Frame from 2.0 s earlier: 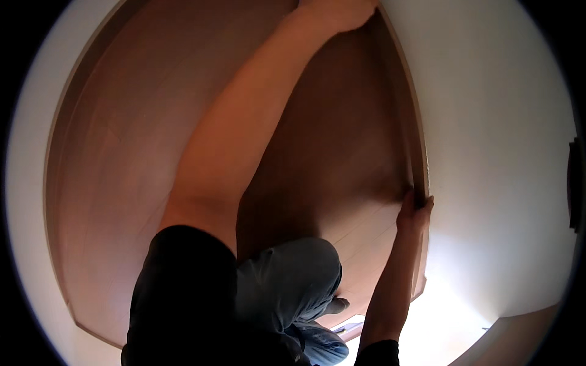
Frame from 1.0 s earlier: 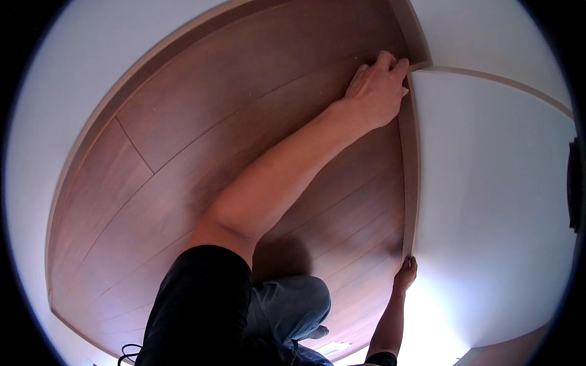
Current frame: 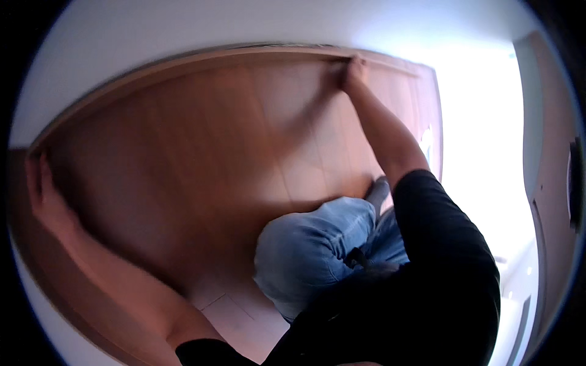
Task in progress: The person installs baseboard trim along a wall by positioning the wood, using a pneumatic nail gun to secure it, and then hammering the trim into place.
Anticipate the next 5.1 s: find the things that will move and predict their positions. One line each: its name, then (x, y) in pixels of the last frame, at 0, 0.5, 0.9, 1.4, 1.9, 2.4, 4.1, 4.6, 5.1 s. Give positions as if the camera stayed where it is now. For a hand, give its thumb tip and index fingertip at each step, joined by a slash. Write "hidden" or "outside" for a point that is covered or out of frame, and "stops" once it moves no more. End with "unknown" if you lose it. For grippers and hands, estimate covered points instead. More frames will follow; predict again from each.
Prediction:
long wooden baseboard strip: (270, 54) (316, 49) (280, 45) (260, 46) (293, 52) (294, 55) (357, 27) hidden hidden
left hand: (54, 149)/(43, 142) (52, 154)/(42, 144) (66, 133)/(50, 125) (70, 138)/(50, 134) (82, 132)/(65, 120) (93, 116)/(73, 101) unknown
right hand: (373, 58)/(375, 58) (373, 53)/(381, 58) (374, 55)/(375, 55) (371, 54)/(379, 55) (372, 68)/(381, 64) (375, 70)/(376, 68) (390, 38)/(397, 43) (425, 139)/(414, 134) (382, 329)/(382, 329)

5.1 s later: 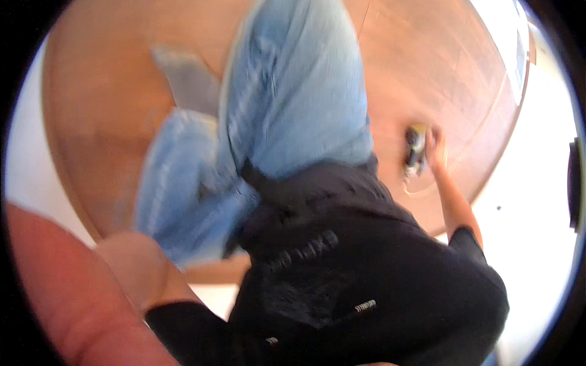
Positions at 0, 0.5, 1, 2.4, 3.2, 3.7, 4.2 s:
yellow-green pneumatic nail gun: (416, 146) (415, 153) (414, 159) hidden hidden hidden hidden
right hand: (435, 142)/(440, 139) (382, 146)/(401, 138) (393, 158)/(414, 151) unknown

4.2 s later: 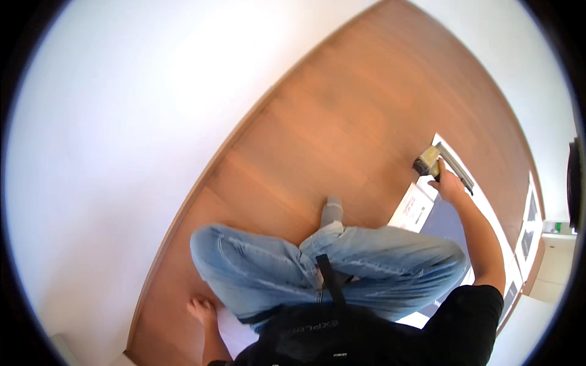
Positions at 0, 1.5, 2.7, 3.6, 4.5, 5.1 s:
yellow-green pneumatic nail gun: (440, 167) (440, 215) (382, 135) (311, 114) (336, 178) (328, 180)
left hand: (200, 300)/(195, 297) (252, 145)/(258, 142) (265, 147)/(266, 143) (267, 148)/(268, 142) (279, 136)/(280, 133) (188, 223)/(187, 225)
right hand: (430, 189)/(440, 161) (434, 232)/(445, 212) (390, 143)/(375, 129) (316, 121)/(301, 111) (340, 187)/(328, 176) (348, 203)/(340, 180)

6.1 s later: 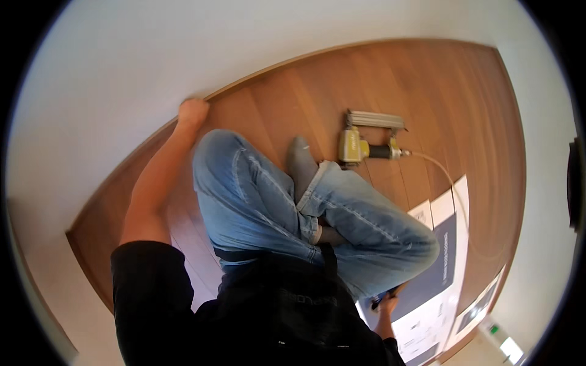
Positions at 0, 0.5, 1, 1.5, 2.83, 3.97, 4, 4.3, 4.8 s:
yellow-green pneumatic nail gun: (366, 139) (366, 139) (366, 139) (366, 139) (366, 139) (366, 139) (366, 139) (370, 131) (269, 113)
claw hammer with wooden handle: (390, 294) (460, 270) (320, 224) (303, 128) (263, 101) hidden hidden hidden hidden
left hand: (200, 106)/(200, 109) (199, 118)/(198, 118) (287, 212)/(283, 199) (284, 161)/(279, 135) (207, 114)/(205, 118) (196, 116)/(197, 118) (197, 116)/(198, 118) (216, 113)/(217, 114) (225, 109)/(226, 110)
right hand: (386, 291)/(391, 294) (469, 271)/(466, 256) (316, 235)/(305, 212) (275, 140)/(280, 111) (228, 97)/(234, 88) (404, 171)/(406, 151) (394, 166)/(394, 144) (372, 145)/(368, 125) (278, 124)/(265, 110)

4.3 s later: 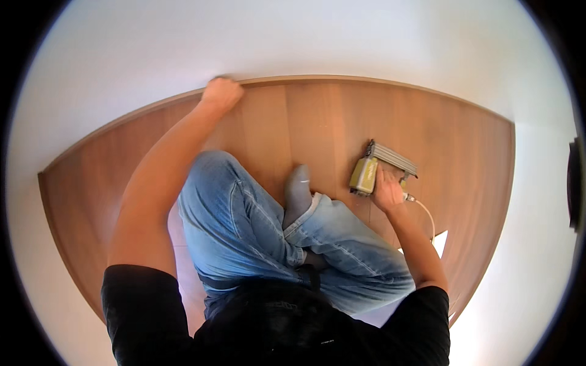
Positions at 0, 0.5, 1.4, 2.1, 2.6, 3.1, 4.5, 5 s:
yellow-green pneumatic nail gun: (379, 171) (285, 119) (292, 121) (290, 126) stops
claw hammer with wooden handle: hidden hidden hidden (367, 293) (369, 292) hidden (356, 299) (326, 282)
left hand: (226, 96)/(226, 98) (237, 96)/(238, 97) (249, 92)/(248, 92) (234, 96)/(233, 93) (145, 254)/(136, 248) (144, 279)/(139, 281) (77, 224)/(76, 217) (103, 141)/(105, 138)
right hand: (374, 184)/(378, 163) (289, 134)/(282, 114) (286, 128)/(282, 107) (356, 312)/(367, 315) (364, 292)/(374, 290) (337, 294)/(346, 298) (362, 295)/(356, 299) (352, 310)/(348, 279)

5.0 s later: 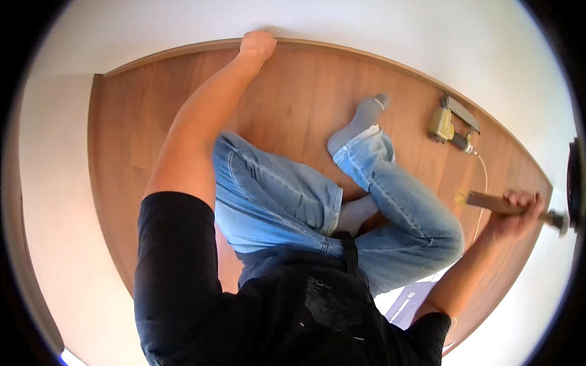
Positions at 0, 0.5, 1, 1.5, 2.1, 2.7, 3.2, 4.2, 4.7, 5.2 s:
claw hammer with wooden handle: (513, 209) (316, 18) (297, 44) (332, 89) (335, 85) stops
left hand: (259, 50)/(259, 50) (270, 54)/(269, 55) (280, 51)/(281, 51) (270, 56)/(271, 55) (266, 50)/(266, 49) (280, 53)/(280, 53) (276, 54)/(275, 54) (268, 57)/(262, 42) (268, 42)/(260, 45) (279, 42)/(279, 50)
right hand: (538, 203)/(533, 195) (298, 4)/(298, 5) (280, 52)/(281, 41) (303, 89)/(310, 81) (312, 83)/(318, 78) (452, 150)/(454, 121) (451, 147)/(456, 122) (449, 149)/(456, 124) (446, 148)/(454, 124) (451, 150)/(456, 123)

